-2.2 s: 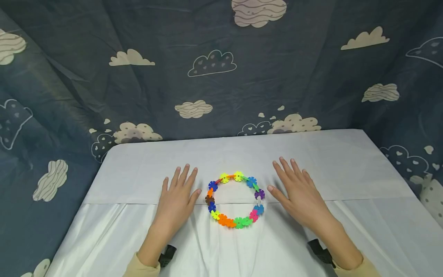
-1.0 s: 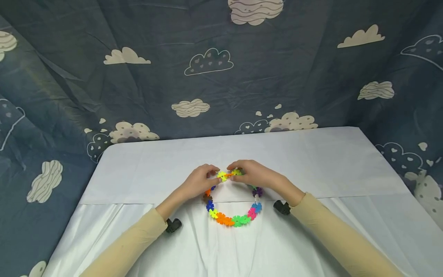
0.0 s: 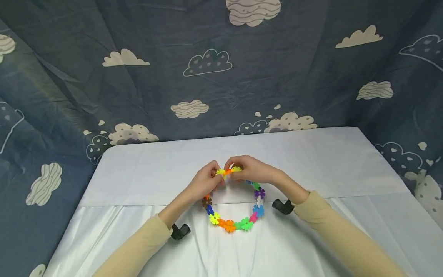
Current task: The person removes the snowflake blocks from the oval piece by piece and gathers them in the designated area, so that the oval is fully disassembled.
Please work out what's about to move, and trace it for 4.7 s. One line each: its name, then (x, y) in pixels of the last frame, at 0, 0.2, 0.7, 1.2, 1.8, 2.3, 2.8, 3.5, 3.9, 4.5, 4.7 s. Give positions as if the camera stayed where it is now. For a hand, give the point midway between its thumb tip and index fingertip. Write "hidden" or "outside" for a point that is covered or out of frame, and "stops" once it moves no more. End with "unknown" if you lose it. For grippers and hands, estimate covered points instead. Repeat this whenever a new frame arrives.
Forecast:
multicolored snowflake block chain: (234, 202) (234, 198) (230, 179) (233, 192) (234, 190) (233, 189) (234, 188) (228, 186) stops
orange snowflake block: (228, 172) (229, 166) (232, 170) (235, 191) (237, 197) (235, 197) (238, 194) (244, 187) (245, 187) stops
yellow snowflake block: (236, 169) (238, 164) (241, 171) (245, 193) (248, 201) (248, 201) (251, 198) (256, 192) hidden hidden hidden
green snowflake block: hidden hidden (250, 172) (252, 193) hidden hidden hidden hidden hidden hidden hidden
left hand: (228, 175) (228, 170) (229, 172) (235, 195) (238, 199) (235, 199) (232, 193) (207, 176) (192, 170) (190, 172) (213, 178)
right hand: (233, 175) (233, 170) (236, 174) (242, 193) (237, 202) (235, 200) (240, 200) (247, 193) (250, 191) stops

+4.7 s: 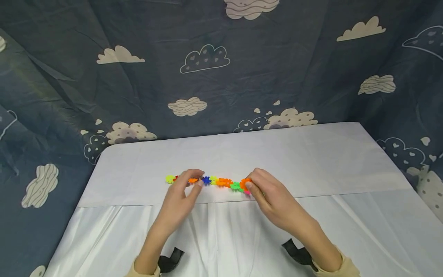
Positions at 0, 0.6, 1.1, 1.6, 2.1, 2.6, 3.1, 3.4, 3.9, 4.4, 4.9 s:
multicolored snowflake block chain: (225, 183) (221, 180) (220, 179) (219, 177) (220, 175) (255, 165) (277, 170) (292, 179) (294, 179) (293, 182) (291, 184)
orange snowflake block: (246, 184) (236, 191) (238, 194) (236, 193) (228, 189) (209, 180) (193, 178) (186, 182) (174, 185) stops
yellow snowflake block: hidden hidden hidden (243, 197) (243, 194) (246, 194) (247, 195) (247, 196) (243, 200) (239, 203) (233, 205)
green snowflake block: hidden hidden hidden hidden hidden (253, 197) hidden hidden hidden (247, 209) (245, 211)
light blue snowflake block: hidden hidden hidden hidden hidden (258, 199) (259, 200) (258, 204) (257, 210) (254, 213) (251, 216)
left hand: (211, 178) (245, 197) (243, 197) (243, 195) (232, 192) (215, 183) (199, 181) (190, 185) (175, 182) (218, 189) (243, 209)
right hand: (251, 189) (244, 198) (247, 196) (241, 195) (240, 194) (242, 196) (244, 199) (245, 199) (246, 198) (243, 199) (241, 202)

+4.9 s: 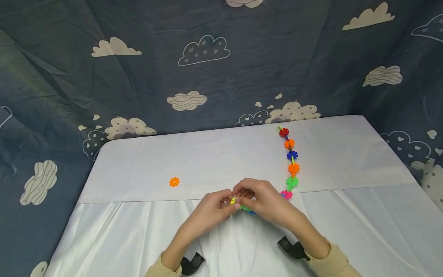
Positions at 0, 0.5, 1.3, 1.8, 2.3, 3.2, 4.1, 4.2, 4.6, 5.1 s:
yellow snowflake block: (234, 202) (230, 198) (225, 198) (224, 198) (224, 195) (210, 184) (178, 184) stops
green snowflake block: (246, 208) (239, 204) (234, 201) (234, 201) (233, 199) (237, 192) (239, 197) stops
light blue snowflake block: (253, 212) (247, 203) (244, 205) (244, 205) (245, 203) hidden (247, 195) stops
left hand: (244, 206) (238, 203) (234, 201) (233, 202) (233, 199) (215, 187) (184, 180) (184, 181) (181, 181) (204, 183)

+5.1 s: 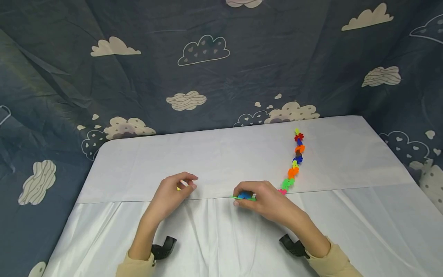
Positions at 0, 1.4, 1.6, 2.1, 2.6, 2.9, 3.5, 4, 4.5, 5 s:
green snowflake block: (239, 199) (231, 203) (230, 202) (228, 200) (227, 198) (227, 198) (226, 198) (219, 189) (191, 180) (182, 186)
light blue snowflake block: (245, 195) (238, 203) (237, 202) (235, 199) stops
left hand: (203, 183) (237, 204) (236, 202) (233, 199) (233, 197) (233, 197) (232, 198) (227, 190) (196, 177) (186, 181)

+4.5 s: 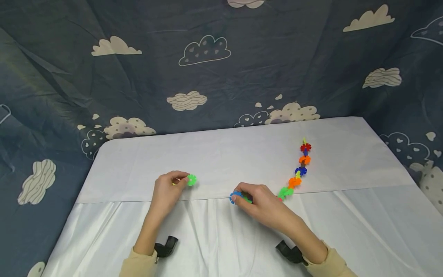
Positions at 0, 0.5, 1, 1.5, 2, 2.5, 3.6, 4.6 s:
green snowflake block: (192, 180) (183, 187) stops
light blue snowflake block: (236, 198) (236, 197) (234, 197) (231, 199) (231, 200) (226, 195) (225, 195) (193, 176)
green snowflake block: (248, 200) (248, 201) (244, 201) (241, 201) (237, 202) (236, 197) (235, 198) (238, 195)
left hand: (196, 177) (186, 182) (209, 185) (238, 203) (240, 202) (234, 197) (233, 197) (198, 178)

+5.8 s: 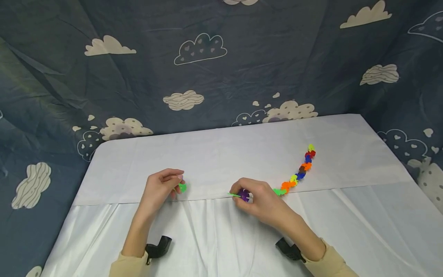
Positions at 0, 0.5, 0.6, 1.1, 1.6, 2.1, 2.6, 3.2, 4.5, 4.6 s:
green snowflake block: (235, 195) (232, 195) (231, 195) (229, 200) (228, 201) (227, 199) (225, 198) (211, 183) (186, 185) (187, 184)
left hand: (189, 175) (229, 194) (233, 197) (235, 202) (234, 201) (233, 200) (232, 199) (216, 184) (189, 181) (191, 180)

